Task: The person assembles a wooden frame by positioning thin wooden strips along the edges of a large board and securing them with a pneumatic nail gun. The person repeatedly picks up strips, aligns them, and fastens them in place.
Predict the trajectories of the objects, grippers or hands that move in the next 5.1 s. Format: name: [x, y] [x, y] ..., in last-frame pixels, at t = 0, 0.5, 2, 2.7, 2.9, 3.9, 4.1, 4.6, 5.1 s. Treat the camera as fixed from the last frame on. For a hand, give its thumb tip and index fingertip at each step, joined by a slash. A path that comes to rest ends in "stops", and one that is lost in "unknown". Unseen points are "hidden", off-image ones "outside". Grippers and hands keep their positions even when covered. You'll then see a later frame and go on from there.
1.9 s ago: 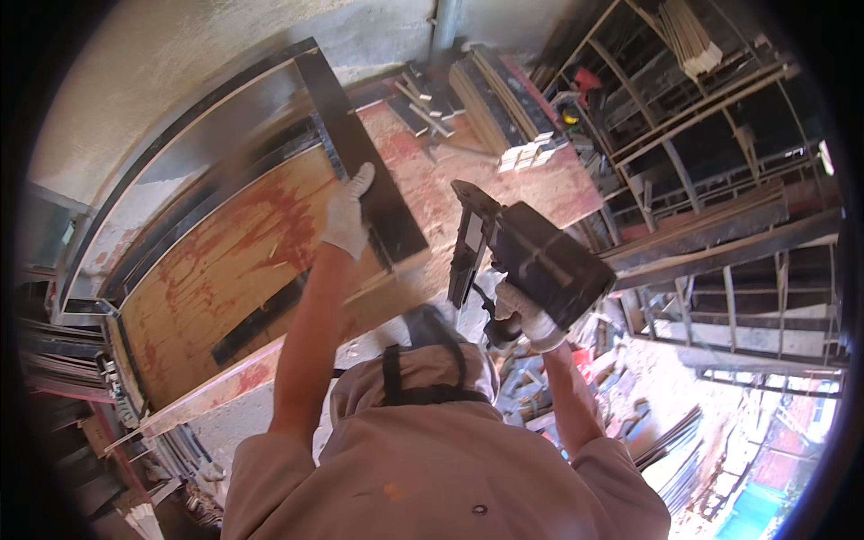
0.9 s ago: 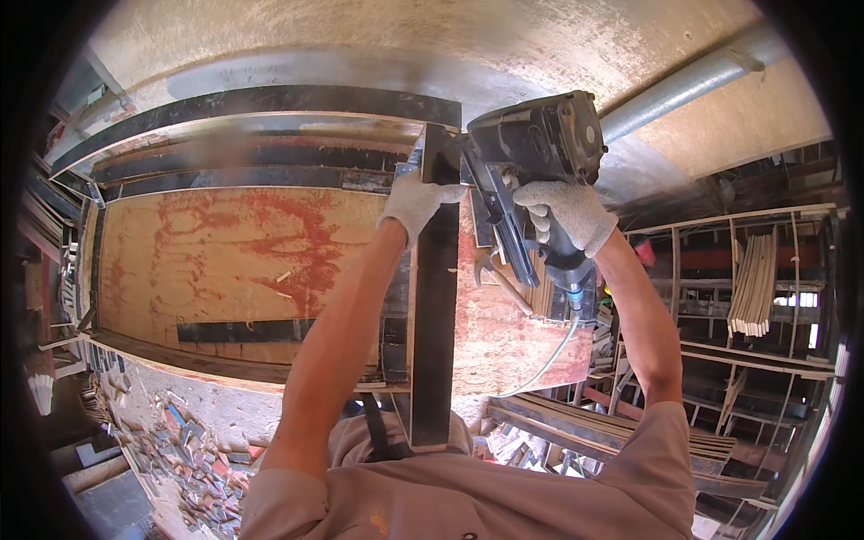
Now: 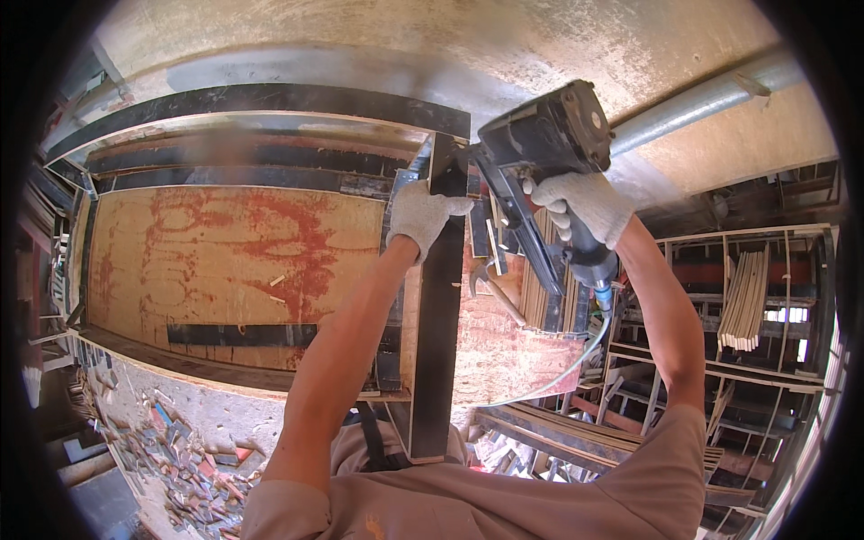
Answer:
black pneumatic nail gun: [543, 165] [571, 253] [236, 417] [138, 424] [124, 428] hidden hidden hidden hidden
large black wooden frame: [257, 99] [325, 75] [325, 75] [325, 75] [325, 75] [64, 145] [69, 149] [70, 158] [68, 159]
long black wooden strip: [246, 335] [246, 335] [94, 320] [107, 287] stops
left hand: [465, 204]/[442, 197] [409, 230]/[415, 250] [78, 305]/[91, 307] [55, 204]/[57, 191] [58, 175]/[59, 154] [67, 152]/[75, 140] [70, 154]/[71, 156] [67, 156]/[71, 158] [63, 162]/[68, 161]
right hand: [534, 194]/[533, 196] [572, 265]/[561, 259] [231, 429]/[233, 440] [133, 430]/[133, 433] [119, 431]/[119, 434] unknown

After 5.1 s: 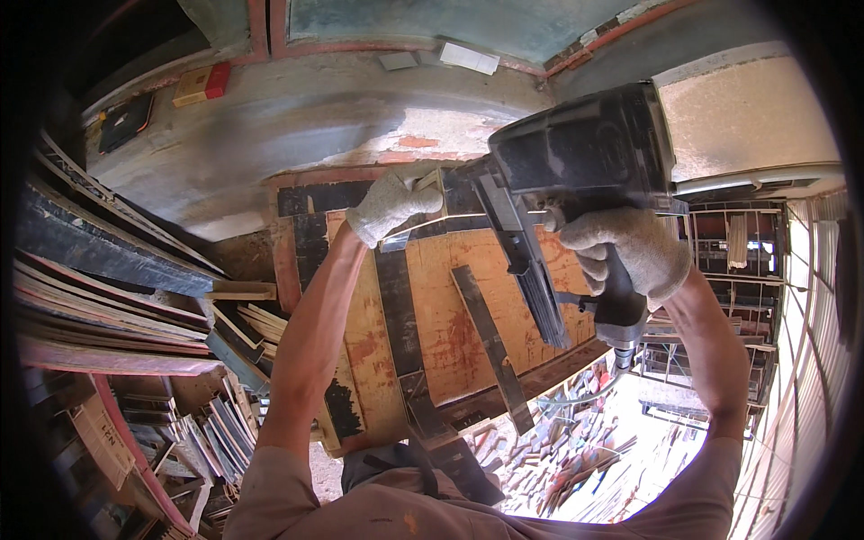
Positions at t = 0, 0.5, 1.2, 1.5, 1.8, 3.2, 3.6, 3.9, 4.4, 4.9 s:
black pneumatic nail gun: [574, 182] [583, 177] [587, 175] [579, 179] [580, 182] [554, 192] [551, 252] [530, 282] [508, 267] [489, 237]
large black wooden frame: [462, 197] [464, 191] [464, 193] [464, 192] [464, 190] [639, 223] stops
short black wooden block: hidden hidden hidden hidden hidden hidden [366, 316] [437, 244] [438, 245] [439, 230]
left hand: [445, 200]/[436, 197] [460, 218]/[457, 163] [450, 217]/[460, 167] [453, 220]/[455, 165] [450, 220]/[454, 167] [284, 323]/[280, 331] [381, 349]/[377, 341] [436, 278]/[432, 275] [435, 281]/[443, 266] [430, 268]/[452, 260]
right hand: [575, 233]/[575, 239] [584, 220]/[579, 227] [590, 240]/[584, 245] [579, 240]/[570, 242] [572, 244]/[559, 239] [548, 232]/[543, 222] [537, 286]/[539, 292] [526, 303]/[521, 304] [503, 292]/[504, 295] [484, 255]/[492, 267]

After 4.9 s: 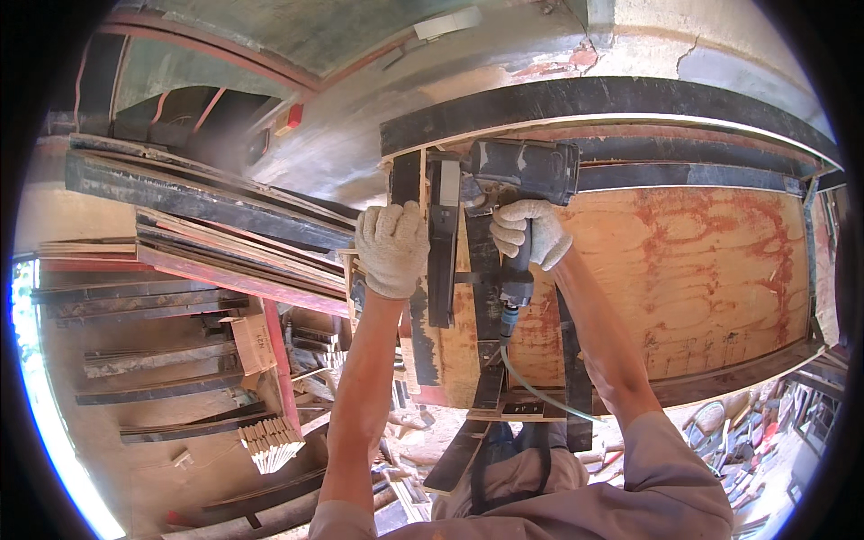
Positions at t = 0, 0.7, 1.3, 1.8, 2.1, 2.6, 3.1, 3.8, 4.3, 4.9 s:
black pneumatic nail gun: [510, 186] [489, 197] [480, 198] [480, 199] [501, 204] [515, 139] [423, 96] [424, 94] [679, 402] [621, 485]
large black wooden frame: [614, 97] [515, 131] [519, 120] [512, 117] [508, 117] [679, 97] [702, 99] [710, 100] [670, 83] [670, 83]
long black wooden strip: [575, 371] [575, 371] [575, 371] [575, 371] [575, 371] [575, 371] [575, 371] [575, 371] [575, 371] [503, 374]
short black wooden block: [408, 182] [429, 163] [419, 168] [423, 167] [430, 187] [410, 183] stops
left hand: [417, 218]/[419, 207] [426, 168]/[386, 153] [416, 161]/[376, 152] [415, 161]/[381, 150] [408, 157]/[374, 157] [385, 142]/[408, 157] [399, 130]/[428, 151] [397, 138]/[424, 154] [582, 374]/[560, 365] [492, 346]/[520, 336]
right hand: [506, 207]/[523, 221] [496, 216]/[512, 230] [480, 205]/[495, 221] [486, 212]/[460, 208] [511, 225]/[486, 223] [509, 197]/[511, 206] [436, 146]/[447, 143] [437, 139]/[448, 138] [652, 431]/[651, 425] [602, 491]/[604, 496]

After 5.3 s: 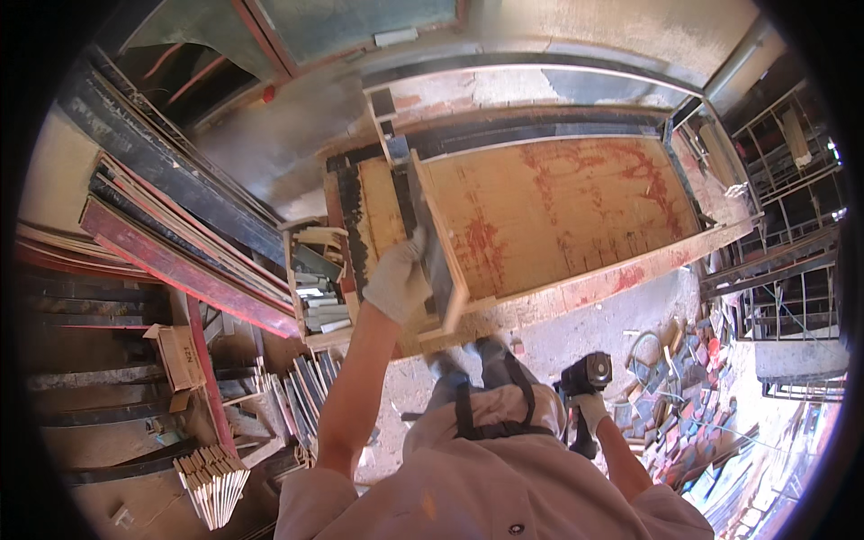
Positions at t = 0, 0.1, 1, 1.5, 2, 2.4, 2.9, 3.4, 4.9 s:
black pneumatic nail gun: [585, 381] [582, 385] [574, 354] [593, 287] [421, 57] [409, 53] [523, 117] [568, 343] [469, 383]
large black wooden frame: [540, 61] [540, 61] [540, 61] [540, 61] [540, 61] [540, 61] [540, 61] [531, 133] [531, 134]
long black wooden strip: [436, 243] [439, 243] [408, 202] [405, 201] [406, 199] [406, 201] [409, 203] [405, 214] [404, 219]
left hand: [419, 233]/[441, 228] [423, 242]/[434, 230] [408, 234]/[387, 215] [405, 240]/[384, 217] [404, 240]/[383, 213] [408, 239]/[386, 215] [414, 250]/[422, 243] [428, 279]/[451, 290] [424, 260]/[453, 276]
right hand: [570, 403]/[574, 405] [568, 408]/[572, 410] [560, 380]/[565, 380] [584, 307]/[585, 303] [426, 83]/[428, 83] [415, 75]/[424, 74] [518, 146]/[536, 157] [530, 360]/[528, 372] [448, 398]/[454, 386]

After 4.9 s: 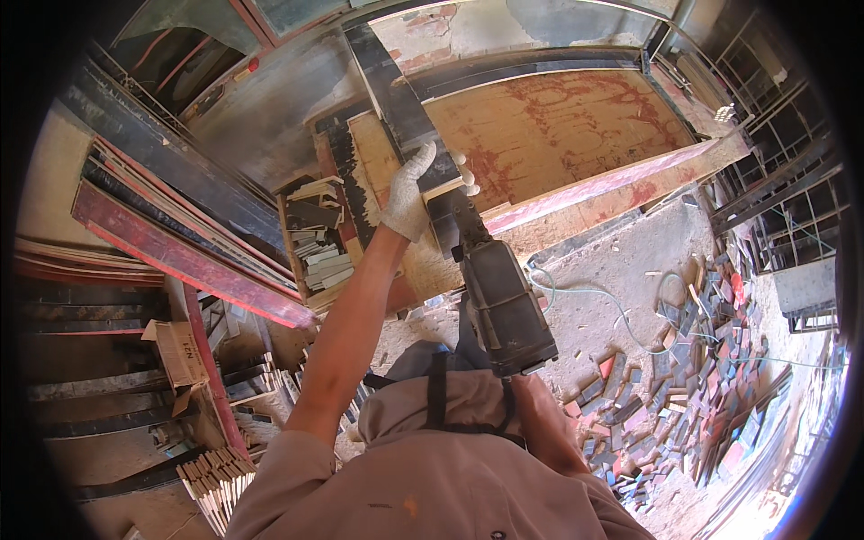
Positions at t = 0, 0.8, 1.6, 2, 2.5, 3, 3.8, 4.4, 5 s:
black pneumatic nail gun: [499, 297] [499, 301] [486, 301] [491, 303] [512, 325] [549, 459] [527, 18] outside outside
large black wooden frame: [513, 61] [511, 63] [508, 63] [516, 59] [494, 61] [546, 7] [509, 12] [550, 10] [577, 4]
long black wooden strip: [398, 105] [397, 106] [396, 101] [397, 101] [399, 100] [380, 122] [405, 142] [422, 132] [428, 135]
left hand: [425, 141]/[459, 158] [403, 138]/[458, 160] [420, 113]/[439, 119] [422, 116]/[441, 122] [421, 112]/[443, 120] [392, 133]/[410, 134] [381, 55]/[390, 65] [395, 49]/[392, 58] [393, 56]/[389, 62]
right hand: [478, 319]/[483, 306] [472, 322]/[480, 300] [463, 323]/[473, 291] [460, 325]/[472, 289] [479, 334]/[497, 291] [530, 458]/[535, 455] [527, 35]/[527, 44] [402, 7]/[413, 5] outside

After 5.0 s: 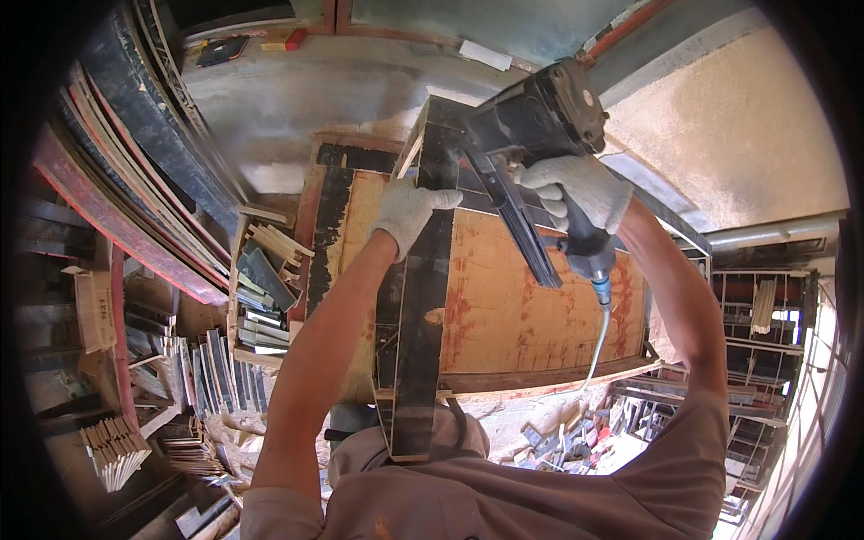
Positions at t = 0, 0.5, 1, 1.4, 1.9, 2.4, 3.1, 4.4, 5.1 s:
black pneumatic nail gun: [537, 138] [537, 134] [555, 400] [433, 531] hidden hidden [628, 421] [688, 353] [701, 334]
large black wooden frame: [655, 205] [649, 203] [637, 173] [637, 173] [637, 173] [637, 173] [637, 173] [637, 173] [623, 178]
long black wooden strip: [425, 294] [422, 296] [389, 276] [430, 290] [497, 313] [578, 340] [578, 340] [578, 340] [635, 327]
left hand: [454, 194]/[445, 188] [456, 197]/[446, 191] [436, 173]/[414, 162] outside [613, 537]/[614, 536] [658, 501]/[659, 498] [741, 393]/[738, 389] [734, 444]/[738, 437] [694, 302]/[689, 303]
right hand: [526, 175]/[540, 186] [526, 174]/[541, 183] [528, 424]/[535, 411] [414, 531]/[411, 532] [460, 520]/[453, 519] [532, 500]/[526, 499] [618, 433]/[615, 435] [613, 458]/[605, 452] [699, 333]/[693, 331]

